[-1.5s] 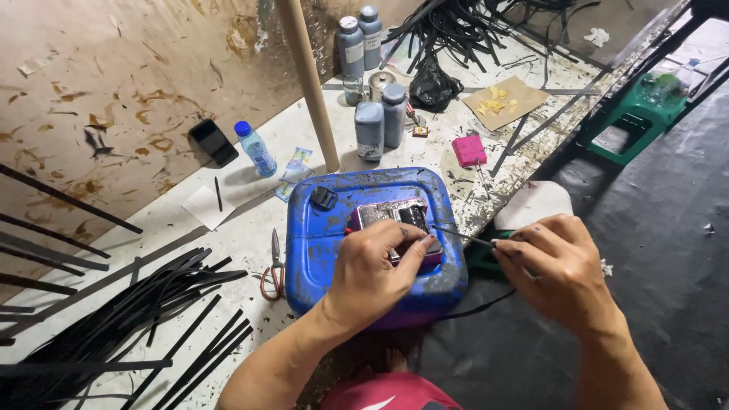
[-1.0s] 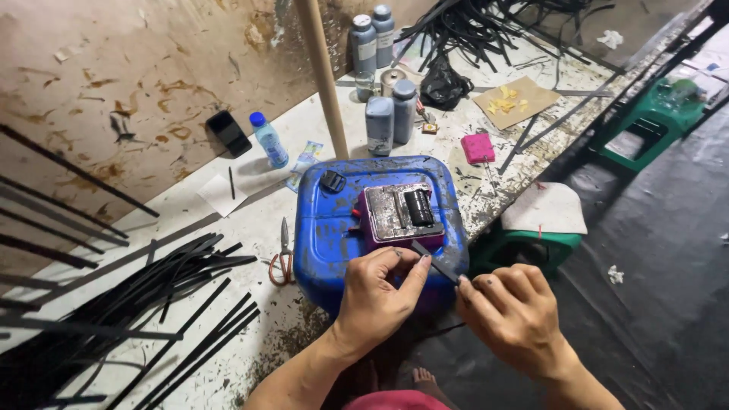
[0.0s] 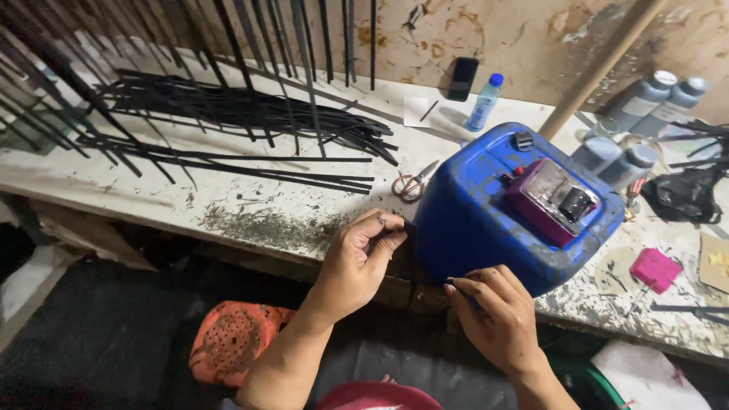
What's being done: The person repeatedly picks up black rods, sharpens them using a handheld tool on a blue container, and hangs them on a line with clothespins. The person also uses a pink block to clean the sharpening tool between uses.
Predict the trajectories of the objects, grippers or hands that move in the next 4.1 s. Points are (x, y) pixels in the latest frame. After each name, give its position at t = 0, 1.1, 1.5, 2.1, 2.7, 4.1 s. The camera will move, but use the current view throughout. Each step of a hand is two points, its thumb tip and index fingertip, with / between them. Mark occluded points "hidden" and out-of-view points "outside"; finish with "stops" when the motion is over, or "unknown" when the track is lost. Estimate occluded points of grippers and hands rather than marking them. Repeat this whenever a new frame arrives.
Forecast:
long black strip: (410, 256) (327, 336) (418, 399) outside outside hidden
left hand: (402, 234)/(407, 230) (309, 300)/(310, 296) (390, 379)/(387, 374) outside outside unknown
right hand: (450, 283)/(455, 287) (391, 314)/(396, 315) (472, 356)/(469, 349) outside outside outside

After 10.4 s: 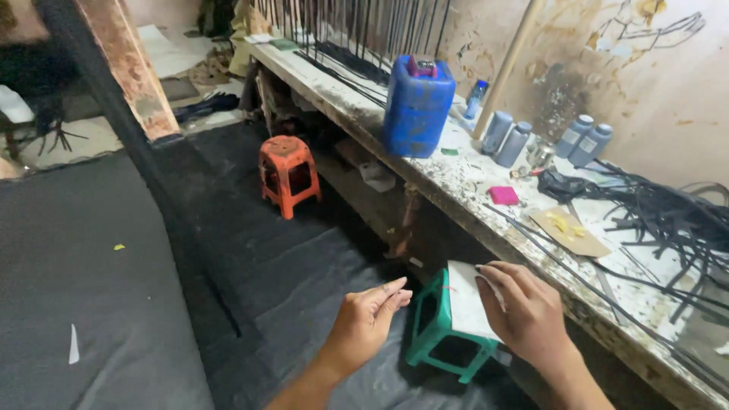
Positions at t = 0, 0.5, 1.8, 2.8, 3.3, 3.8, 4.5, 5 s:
long black strip: hidden hidden hidden (343, 79) (343, 79) (338, 74) (340, 20) (355, 43)
left hand: (400, 297)/(405, 279) (462, 264)/(462, 271) (374, 160)/(377, 160) (327, 104)/(331, 103) (326, 85)/(330, 87) (338, 73)/(341, 75) (356, 39)/(356, 41) (364, 24)/(365, 26)
right hand: (479, 283)/(479, 272) (490, 289)/(489, 287) (403, 160)/(398, 158) (347, 109)/(348, 110) (370, 112)/(373, 111) (372, 112)/(373, 115) (376, 42)/(382, 40) (366, 50)/(367, 52)

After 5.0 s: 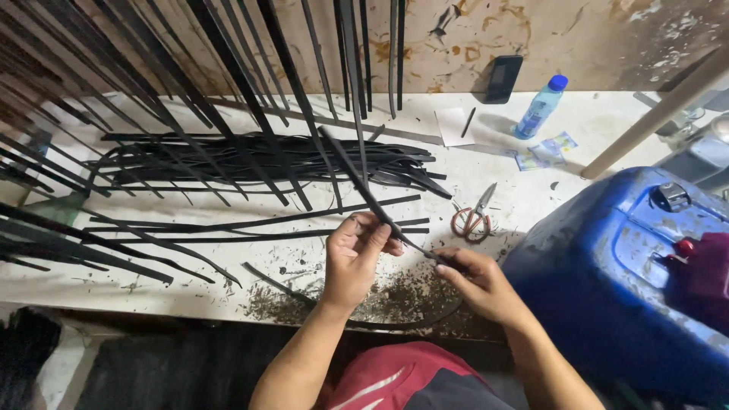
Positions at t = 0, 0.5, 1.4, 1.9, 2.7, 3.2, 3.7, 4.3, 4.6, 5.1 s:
long black strip: (439, 313) (461, 269) (454, 271) (478, 265) (508, 256) (612, 254) (619, 253) (668, 264) (649, 275) (641, 277)
left hand: (388, 227)/(391, 228) (429, 277)/(427, 259) (448, 284)/(461, 282) (449, 267)/(457, 270) (496, 261)/(505, 260) (622, 260)/(627, 261) (652, 245)/(658, 242) outside outside outside
right hand: (435, 269)/(432, 266) (447, 268)/(448, 256) (488, 281)/(505, 293) (504, 276)/(525, 290) (599, 305)/(605, 319) (694, 300)/(691, 317) outside outside outside outside

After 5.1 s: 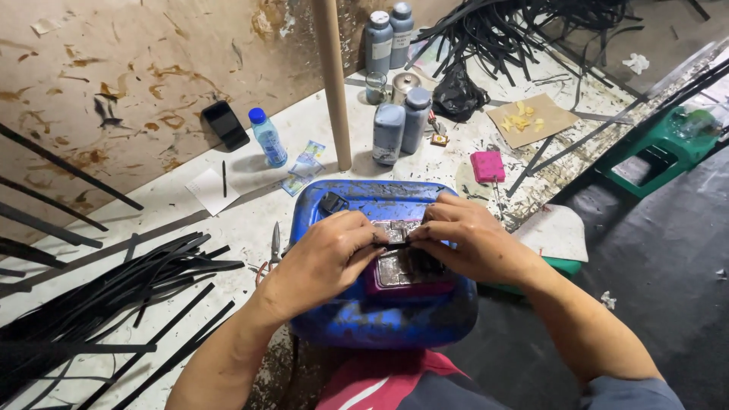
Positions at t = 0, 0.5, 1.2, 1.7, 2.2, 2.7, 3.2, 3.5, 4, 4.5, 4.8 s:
long black strip: (294, 347) (295, 346) (297, 248) (296, 246) (295, 245) (297, 244) (299, 241) (303, 242) (310, 241) (315, 240) (320, 242)
left hand: (384, 248)/(383, 246) (384, 246)/(386, 246) (411, 249)/(413, 247) stops
right hand: (412, 243)/(420, 241) (414, 242)/(419, 241) (442, 244)/(448, 243) (445, 244)/(451, 246) (441, 243)/(446, 248) (442, 243)/(445, 246) (440, 242)/(444, 245) (446, 241)/(447, 245) (441, 242)/(446, 243) (434, 243)/(438, 244) (455, 245)/(458, 244)

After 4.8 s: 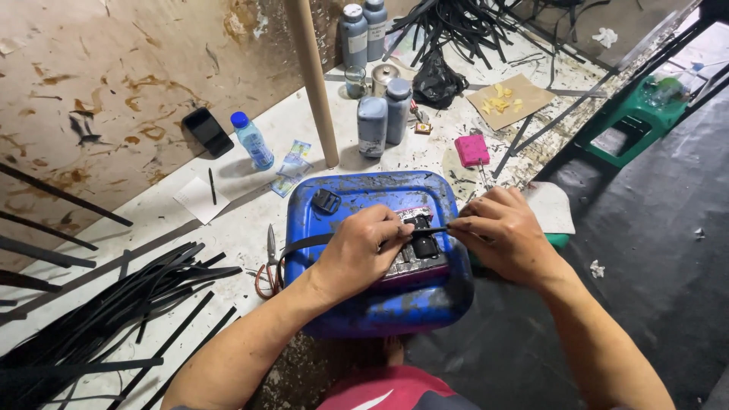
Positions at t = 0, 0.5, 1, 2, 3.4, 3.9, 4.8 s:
long black strip: (317, 240) (320, 243) (322, 245) (416, 234) stops
right hand: (449, 230)/(452, 230) (437, 233)/(439, 233) (431, 234)/(434, 234) (428, 236)/(429, 236) (441, 236)/(445, 237) (442, 236)/(442, 237) (431, 237)/(430, 237)

